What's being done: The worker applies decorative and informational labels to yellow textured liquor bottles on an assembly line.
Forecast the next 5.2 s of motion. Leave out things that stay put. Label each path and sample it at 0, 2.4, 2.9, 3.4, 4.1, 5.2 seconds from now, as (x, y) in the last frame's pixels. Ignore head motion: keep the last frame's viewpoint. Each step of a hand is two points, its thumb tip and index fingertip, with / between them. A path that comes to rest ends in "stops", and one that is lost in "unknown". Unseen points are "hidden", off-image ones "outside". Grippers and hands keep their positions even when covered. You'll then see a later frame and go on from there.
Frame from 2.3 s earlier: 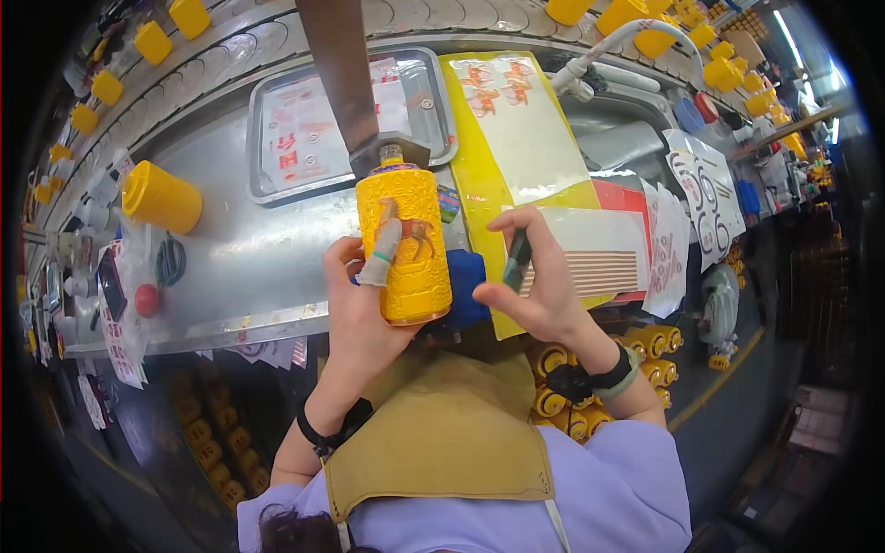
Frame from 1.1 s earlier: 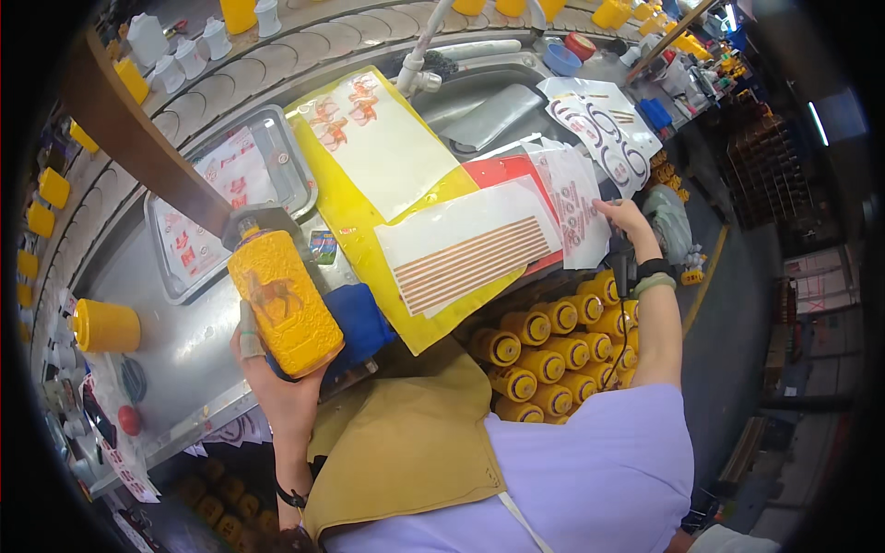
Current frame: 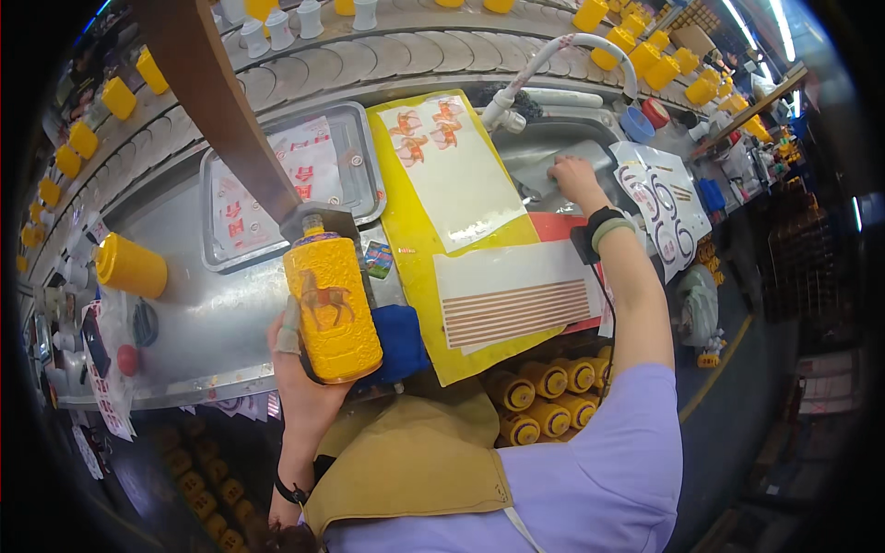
yellow textured bottle with horse picture: (332, 304) (328, 289) (328, 289) (328, 289) (347, 293) (342, 295)
green and black squeegee: hidden hidden hidden (546, 248) (436, 301) (459, 307)

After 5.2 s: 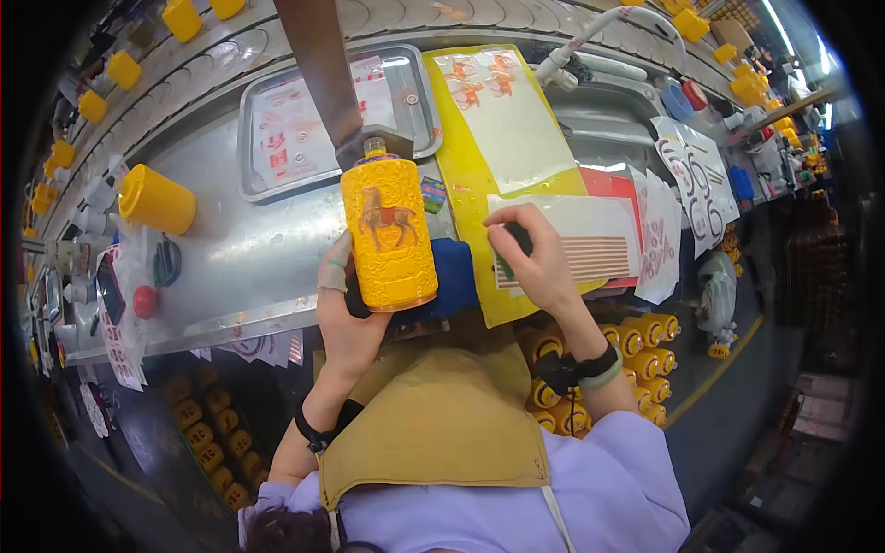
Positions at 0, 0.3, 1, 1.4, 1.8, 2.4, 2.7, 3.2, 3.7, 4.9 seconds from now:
yellow textured bottle with horse picture: (389, 231) (380, 237) (357, 255) (355, 258) (351, 259) (344, 253) (334, 260) (341, 251) (344, 247) (393, 224)
green and black squeegee: (514, 246) (566, 203) hidden hidden hidden hidden hidden hidden hidden (493, 266)
left hand: (401, 294)/(353, 239) (404, 298)/(350, 243) (417, 312)/(335, 247) (417, 313)/(326, 251) (409, 308)/(323, 251) (404, 311)/(320, 254) (399, 317)/(312, 264) (398, 304)/(319, 252) (396, 299)/(324, 245) (406, 299)/(349, 241)
right hand: (491, 234)/(494, 223) (543, 204)/(560, 199) (596, 143)/(592, 137) (604, 129)/(601, 123) (619, 133)/(623, 121) (699, 229)/(698, 235) (694, 229)/(691, 240) (707, 243)/(704, 257) (709, 258)/(705, 268) (472, 254)/(442, 250)

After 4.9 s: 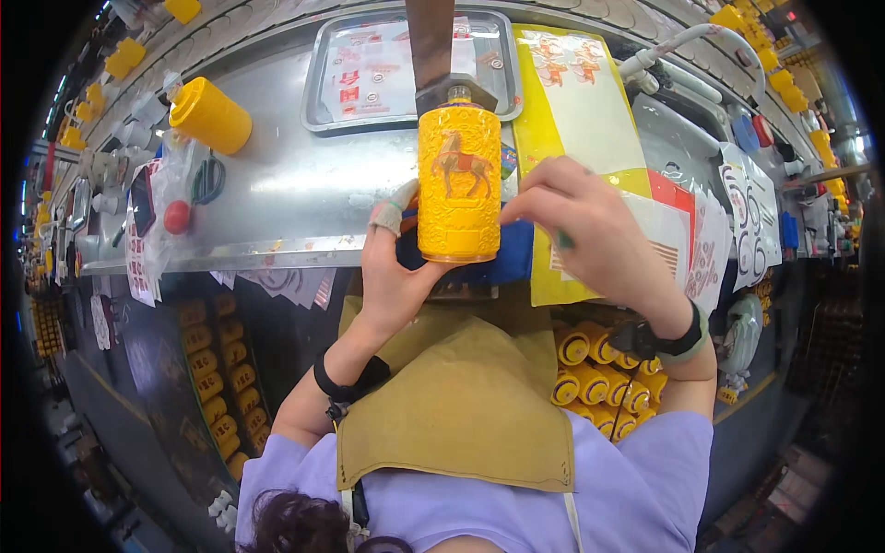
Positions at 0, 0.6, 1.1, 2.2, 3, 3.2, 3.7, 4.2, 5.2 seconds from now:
green and black squeegee: (563, 238) (559, 195) (533, 228) (538, 237) (538, 235) (537, 237) (536, 237) (538, 249) (520, 228)
left hand: (460, 256)/(414, 184) (459, 221)/(415, 160) (458, 227)/(418, 160) (455, 222)/(419, 166) stops
right hand: (543, 222)/(516, 210) (513, 176)/(526, 157) (482, 217)/(507, 216) (485, 228)/(509, 224) (483, 226)/(509, 224) (484, 227)/(509, 224) (482, 228)/(507, 223) (534, 220)/(532, 201) (484, 228)/(505, 220)

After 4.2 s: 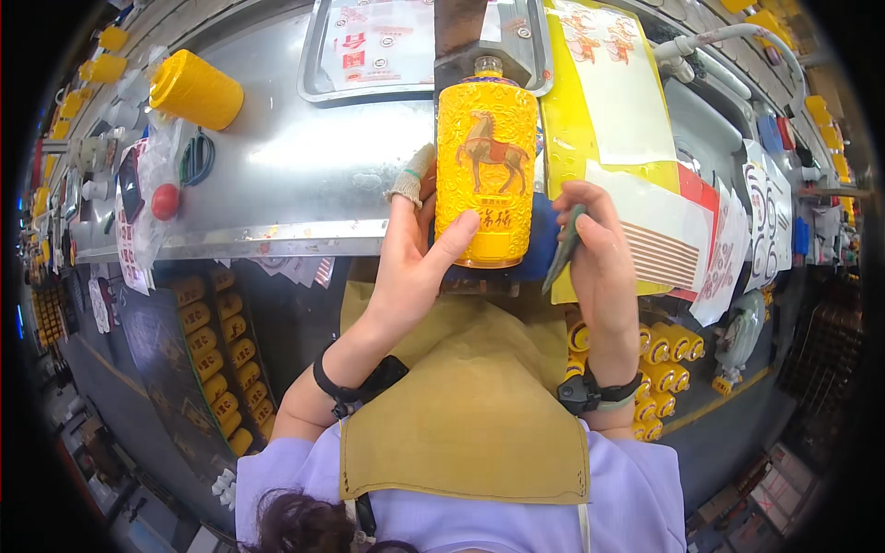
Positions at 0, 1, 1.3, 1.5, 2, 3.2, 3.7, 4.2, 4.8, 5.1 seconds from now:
green and black squeegee: (564, 249) (546, 224) (531, 243) (529, 240) (572, 231) (496, 253) (533, 234) (533, 243) (525, 218) (483, 150)
left hand: (474, 216)/(437, 150) (476, 218)/(432, 149) (475, 219)/(431, 145) (478, 216)/(434, 152) (481, 221)/(436, 155) (466, 334)/(382, 162) (485, 330)/(447, 199) (508, 300)/(474, 207) (493, 304)/(447, 203) (478, 305)/(424, 196)
right hand: (563, 217)/(561, 194) (506, 222)/(528, 211) (538, 217)/(547, 201) (542, 225)/(551, 201) (580, 217)/(583, 192) (512, 294)/(492, 288) (540, 227)/(549, 208) (551, 230)/(554, 217) (551, 210)/(533, 181) (540, 198)/(507, 165)

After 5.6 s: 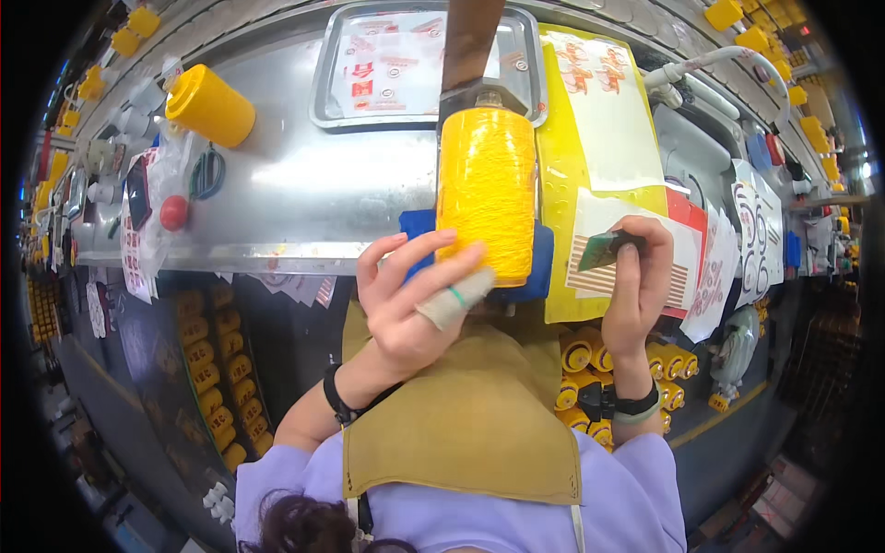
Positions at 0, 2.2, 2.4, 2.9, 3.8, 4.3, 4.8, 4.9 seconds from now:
green and black squeegee: (606, 249) (550, 215) (497, 230) (449, 314) (588, 190) (535, 317) (499, 164) (460, 219)
left hand: (474, 279)/(469, 247) (473, 269)/(437, 205) (486, 276)/(431, 199) (490, 281)/(422, 196) (480, 276)/(434, 217) (465, 265)/(403, 205) (469, 275)/(419, 205) (470, 275)/(418, 204)
right hand: (620, 247)/(620, 223) (532, 241)/(545, 189) (518, 238)/(502, 198) (491, 282)/(466, 278) (595, 195)/(596, 172) (471, 294)/(533, 283) (538, 203)/(532, 165) (501, 251)/(476, 224)

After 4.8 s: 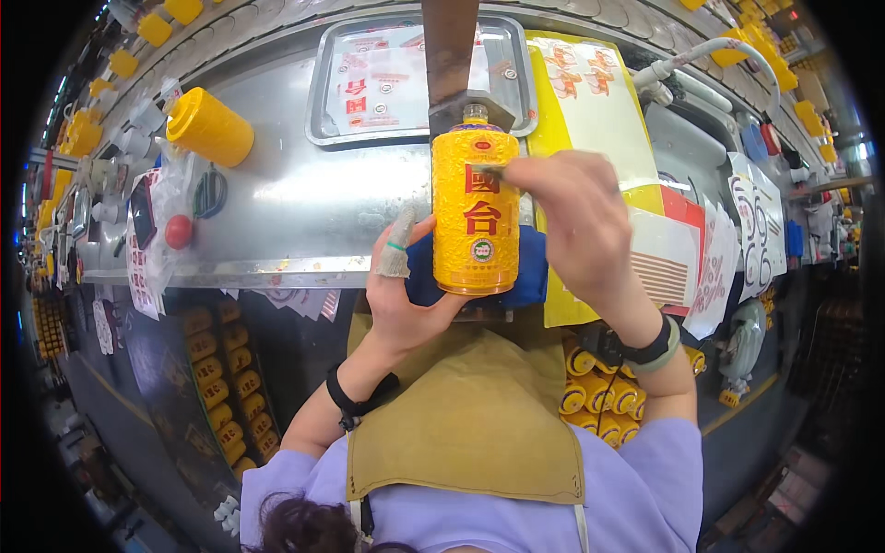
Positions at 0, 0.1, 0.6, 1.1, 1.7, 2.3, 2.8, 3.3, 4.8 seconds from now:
yellow textured bottle with horse picture: (476, 206) (477, 200) (482, 200) (479, 202) (481, 204) (476, 204) (475, 204) (475, 205) (659, 491)
green and black squeegee: (491, 173) (455, 228) (460, 276) (535, 143) (536, 205) (536, 212) (474, 317) (519, 272) (661, 531)
left hand: (469, 282)/(417, 215) (470, 283)/(416, 214) (472, 289)/(411, 213) (465, 241)/(452, 148) (478, 221)/(446, 147) (499, 341)/(495, 259) (453, 287)/(414, 221) (367, 225)/(396, 175) (640, 424)/(702, 342)
right hand: (531, 209)/(522, 172) (497, 257)/(470, 231) (497, 291)/(469, 287) (549, 144)/(551, 110) (548, 194)/(558, 173) (548, 212)/(549, 184) (508, 331)/(488, 322) (518, 322)/(500, 307) (669, 515)/(666, 514)

